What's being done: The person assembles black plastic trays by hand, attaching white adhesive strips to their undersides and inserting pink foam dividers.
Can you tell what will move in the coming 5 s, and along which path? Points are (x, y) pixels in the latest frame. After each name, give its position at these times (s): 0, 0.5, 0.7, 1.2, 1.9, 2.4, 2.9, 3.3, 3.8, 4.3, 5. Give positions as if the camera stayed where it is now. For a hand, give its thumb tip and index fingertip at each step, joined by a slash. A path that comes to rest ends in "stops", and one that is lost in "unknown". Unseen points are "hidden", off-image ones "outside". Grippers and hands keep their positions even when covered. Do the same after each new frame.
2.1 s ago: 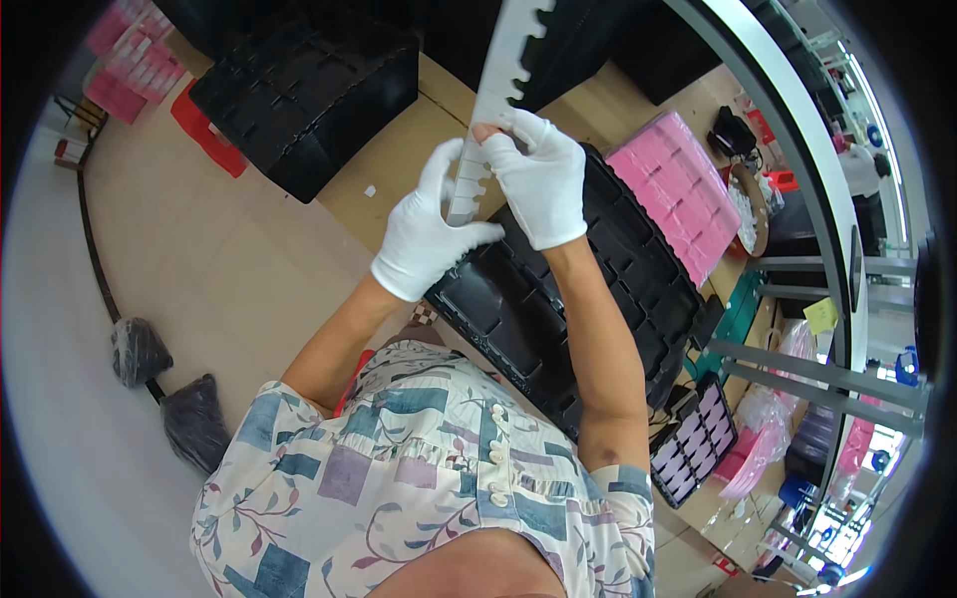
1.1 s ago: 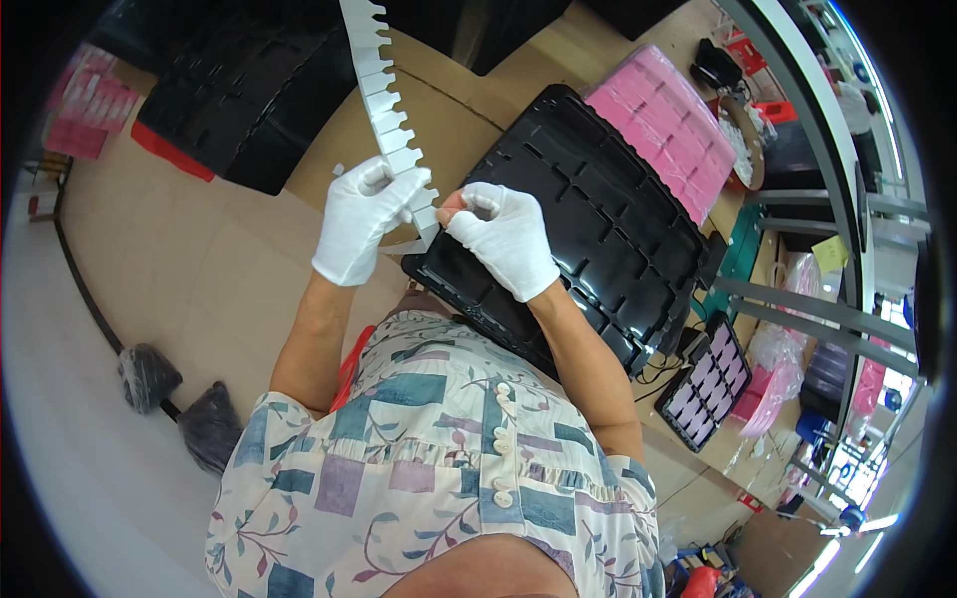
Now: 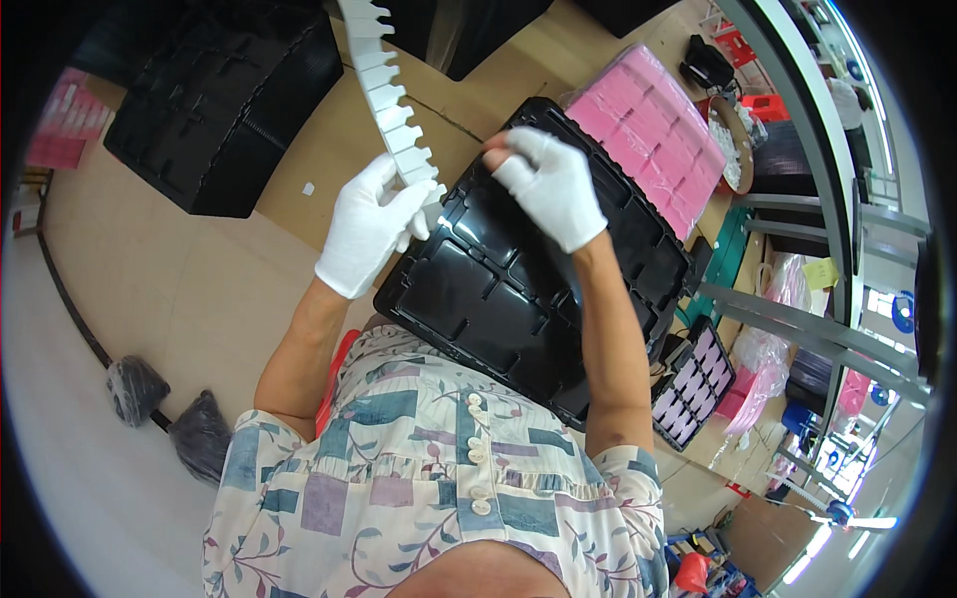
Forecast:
long white strip of adhesive tabs: (383, 97) (348, 71) (343, 68) (406, 70) (478, 106) (462, 135) (418, 178) (525, 220) (341, 159) (237, 153) (379, 122)
small white adhesive tab: hidden (500, 256) (668, 276) stops
small white adhesive tab: hidden hidden hidden hidden hidden hidden hidden hidden hidden (435, 277) (499, 219)
left hand: (429, 186)/(432, 168) (418, 175)/(416, 151) (407, 181)/(401, 149) (449, 203)/(447, 178) (517, 235)/(512, 228) (518, 242)/(521, 222) (429, 293)/(428, 276) (529, 318)/(528, 303) (390, 225)/(389, 212) (241, 202)/(232, 197) (344, 174)/(343, 157)
right hand: (498, 157)/(503, 150) (535, 266)/(547, 263) (676, 278)/(679, 275) (670, 264)/(679, 264) (532, 251)/(535, 238) (559, 304)/(572, 302) (598, 373)/(608, 372) (549, 353)/(563, 324) (496, 325)/(502, 324) (447, 274)/(456, 273) (452, 280)/(461, 282)

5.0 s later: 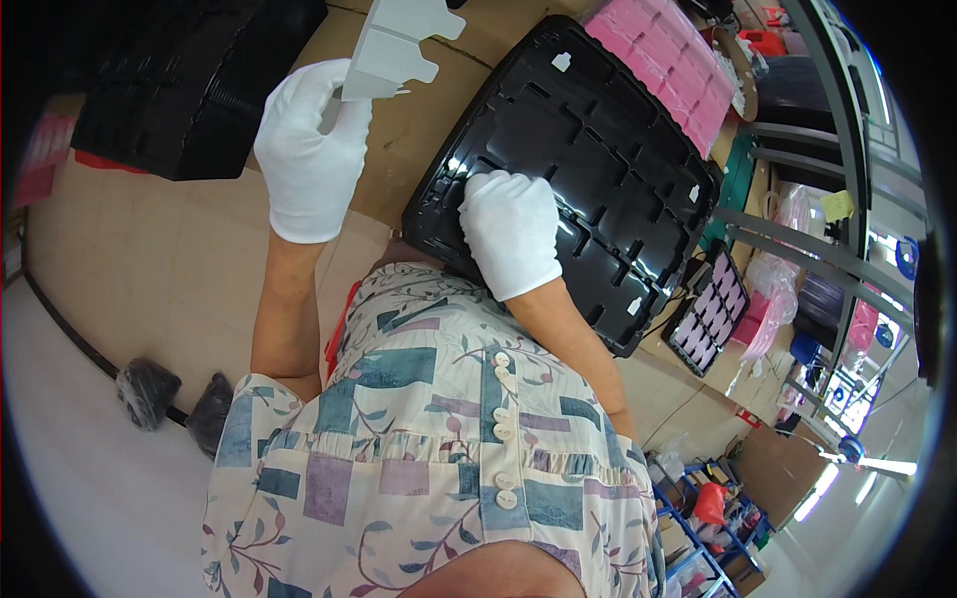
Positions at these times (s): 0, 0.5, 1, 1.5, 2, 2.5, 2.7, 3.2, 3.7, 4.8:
long white strip of adhesive tabs: (396, 37) (394, 19) (380, 1) (402, 3) (356, 5) (323, 5) (330, 2) outside outside (377, 2)
small white adhesive tab: (561, 61) (561, 61) (559, 69) (556, 70) (636, 113) hidden hidden hidden hidden hidden
small white adhesive tab: (694, 193) (694, 193) (694, 193) (694, 193) (694, 193) (694, 193) (692, 193) (688, 191) (685, 192) (698, 253)
small white adhesive tab: (526, 138) (569, 98) hidden hidden hidden hidden hidden hidden hidden hidden
left hand: (358, 97)/(356, 78) (364, 80)/(362, 60) (362, 88)/(364, 56) (382, 69)/(382, 44) (360, 75)/(361, 59) (414, 75)/(421, 58) (429, 82)/(437, 62) (433, 90)/(440, 71) (425, 94)/(430, 81) (457, 106)/(461, 87)
right hand: (479, 206)/(490, 207) (584, 108)/(579, 102) (576, 60)/(574, 61) (571, 65)/(575, 62) (645, 126)/(642, 126) (696, 192)/(694, 189) (691, 191)/(691, 188) (696, 188)/(697, 185) (699, 212)/(702, 208) (706, 268)/(705, 268)

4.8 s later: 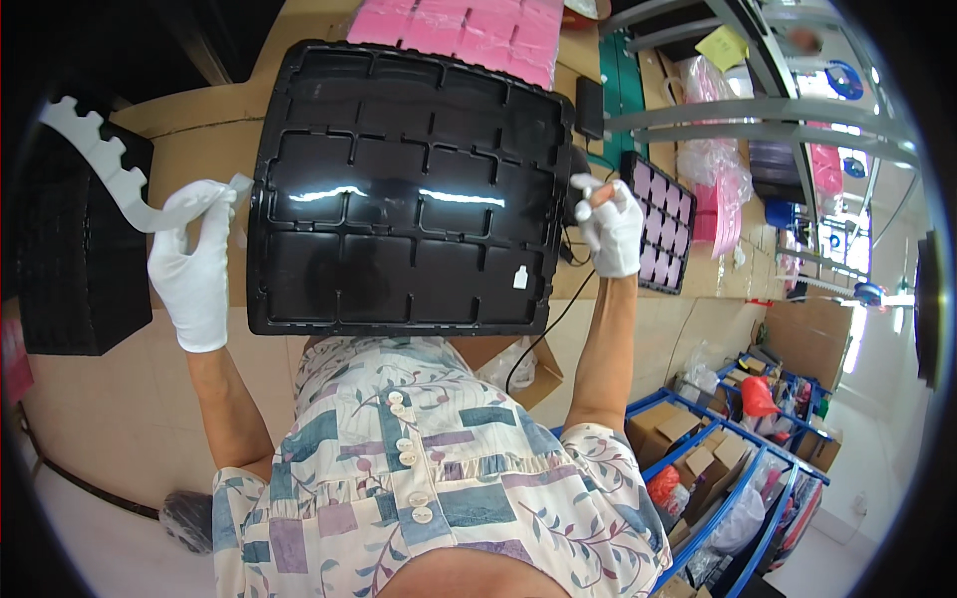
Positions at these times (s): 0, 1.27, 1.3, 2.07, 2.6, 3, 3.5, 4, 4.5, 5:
long white strip of adhesive tabs: (117, 179) (164, 170) (163, 168) (154, 159) (145, 159) (153, 153) (156, 152) (156, 150) (161, 153) (61, 226)
left hand: (223, 203)/(217, 187) (233, 201)/(224, 175) (231, 199)/(222, 172) (223, 188)/(212, 164) (219, 189)/(204, 163) (228, 179)/(213, 153) (236, 176)/(225, 150) (231, 175)/(220, 149) (234, 178)/(225, 153) (171, 215)/(138, 196)
right hand: (597, 193)/(596, 193) (540, 314)/(545, 312) (547, 314)/(552, 310) (523, 267)/(530, 265) (523, 285)/(528, 281) (519, 274)/(525, 270) (516, 271)/(524, 271) (520, 272)/(530, 276) (528, 285)/(535, 288) (561, 369)/(561, 371)

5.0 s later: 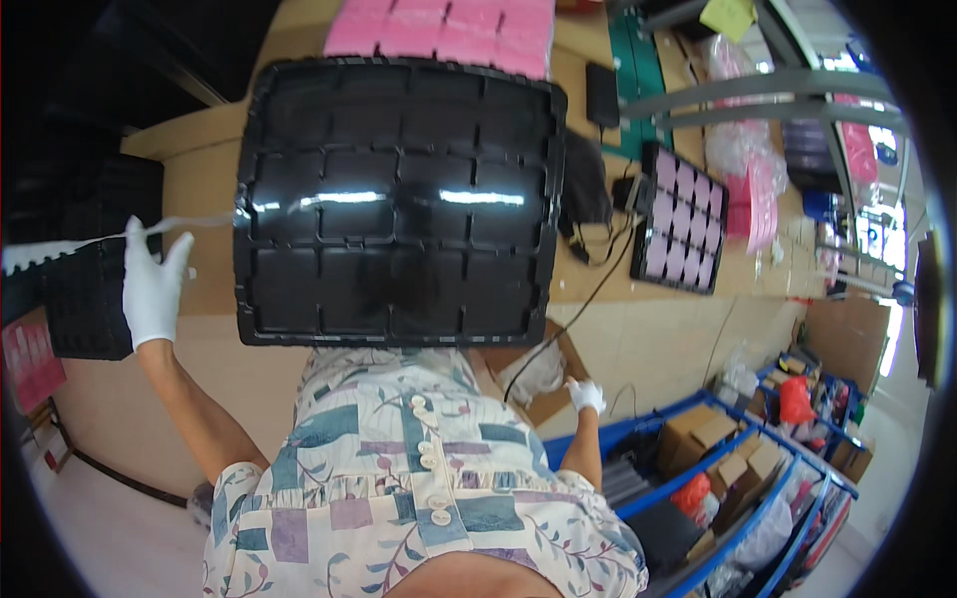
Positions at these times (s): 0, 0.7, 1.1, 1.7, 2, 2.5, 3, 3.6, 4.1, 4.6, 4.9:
pink foam divider sheet: hidden outside outside (463, 22) (434, 103) (426, 127) (413, 138) (409, 138) (416, 143) (413, 133) (416, 141)
left hand: (176, 230)/(145, 213) (312, 143)/(323, 135) (343, 32)/(336, 17) (342, 13)/outside (310, 153)/(324, 127) (283, 172)/(299, 135) (283, 169)/(261, 128) (274, 188)/(260, 146) (278, 196)/(282, 167) (276, 163)/(280, 123) (268, 170)/(273, 146)
right hand: (590, 378)/(591, 380) (489, 47)/(487, 40) outside (539, 49)/(538, 52) (504, 199)/(529, 140) (564, 204)/(561, 179) (587, 201)/(578, 177) (574, 237)/(547, 226) (536, 210)/(558, 200) (542, 206)/(553, 206) (568, 206)/(573, 205)

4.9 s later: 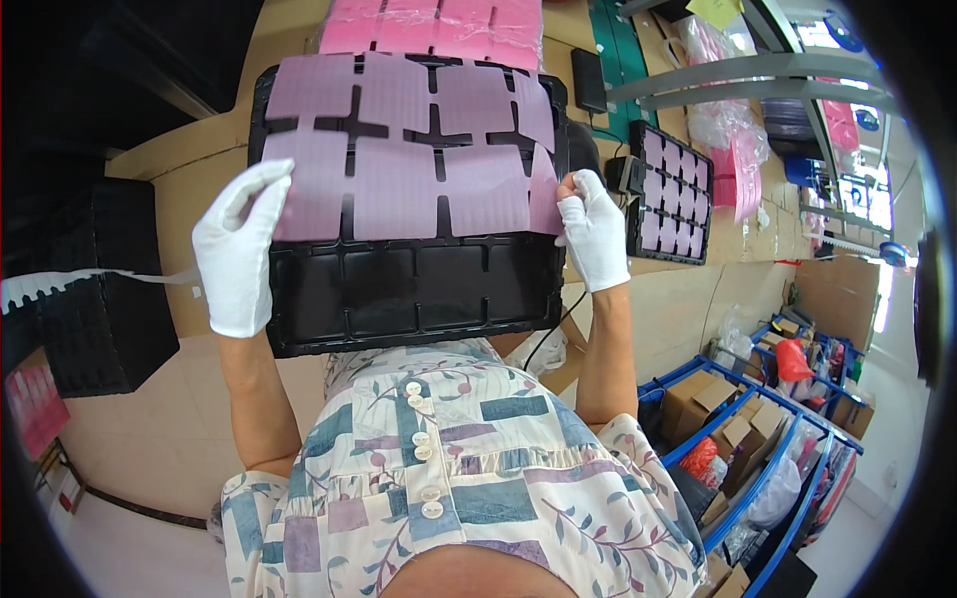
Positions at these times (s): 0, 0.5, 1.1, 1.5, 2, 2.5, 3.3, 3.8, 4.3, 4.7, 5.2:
pink foam divider sheet: (419, 145) (421, 174) (411, 195) (413, 194) (409, 196) (414, 199) (414, 196) (414, 196) (414, 196) (409, 195) (421, 181)
left hand: (284, 183)/(286, 160) (279, 245)/(281, 231) (281, 287)/(279, 275) (290, 295)/(286, 281) (285, 295)/(279, 283) (285, 295)/(280, 282) (362, 317)/(324, 259) (427, 213)/(405, 140) (339, 162)/(314, 109) (296, 129)/(260, 102) (259, 241)/(230, 204)
right hand: (561, 192)/(565, 190) (548, 231)/(557, 225) (535, 277)/(547, 267) (538, 279)/(547, 273) (537, 275)/(542, 275) (539, 277)/(543, 277) (534, 306)/(540, 264) (498, 214)/(503, 186) (516, 154)/(530, 113) (536, 144)/(558, 110) (583, 190)/(610, 153)

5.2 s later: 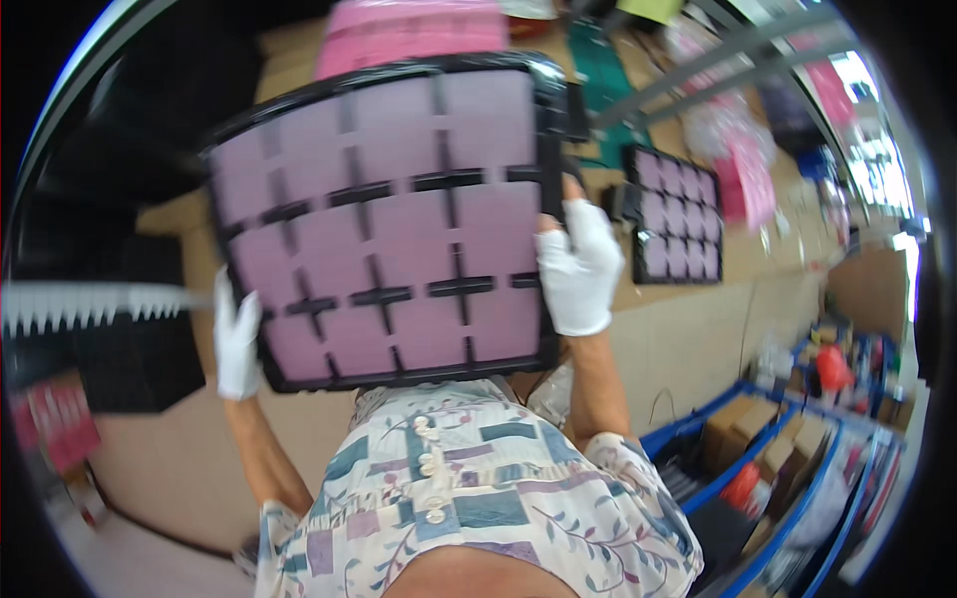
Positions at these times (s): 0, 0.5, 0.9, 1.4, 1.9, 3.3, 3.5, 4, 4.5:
long white strip of adhesive tabs: (93, 302) (93, 302) (93, 302) (93, 302) (93, 302) (155, 255) (152, 257) (121, 271) (177, 274)
black plastic tray: (392, 236) (702, 252) (669, 237) (669, 222) stops
pink foam divider sheet: (392, 236) (703, 252) (670, 237) (669, 222) stops
left hand: (260, 297)/(236, 265) (673, 260)/(677, 197) (637, 249)/(629, 207) (634, 238)/(621, 199) (667, 269)/(667, 250) (195, 316)/(196, 308) (192, 305)/(193, 300) (108, 321)/(104, 299) (200, 344)/(202, 333)
right hand: (548, 225)/(570, 181) (739, 285)/(743, 280) (716, 251)/(717, 251) (712, 224)/(712, 223) (726, 208)/(735, 205) (239, 307)/(233, 297) (238, 302)/(228, 283) (256, 276)/(250, 277) (241, 298)/(238, 298)

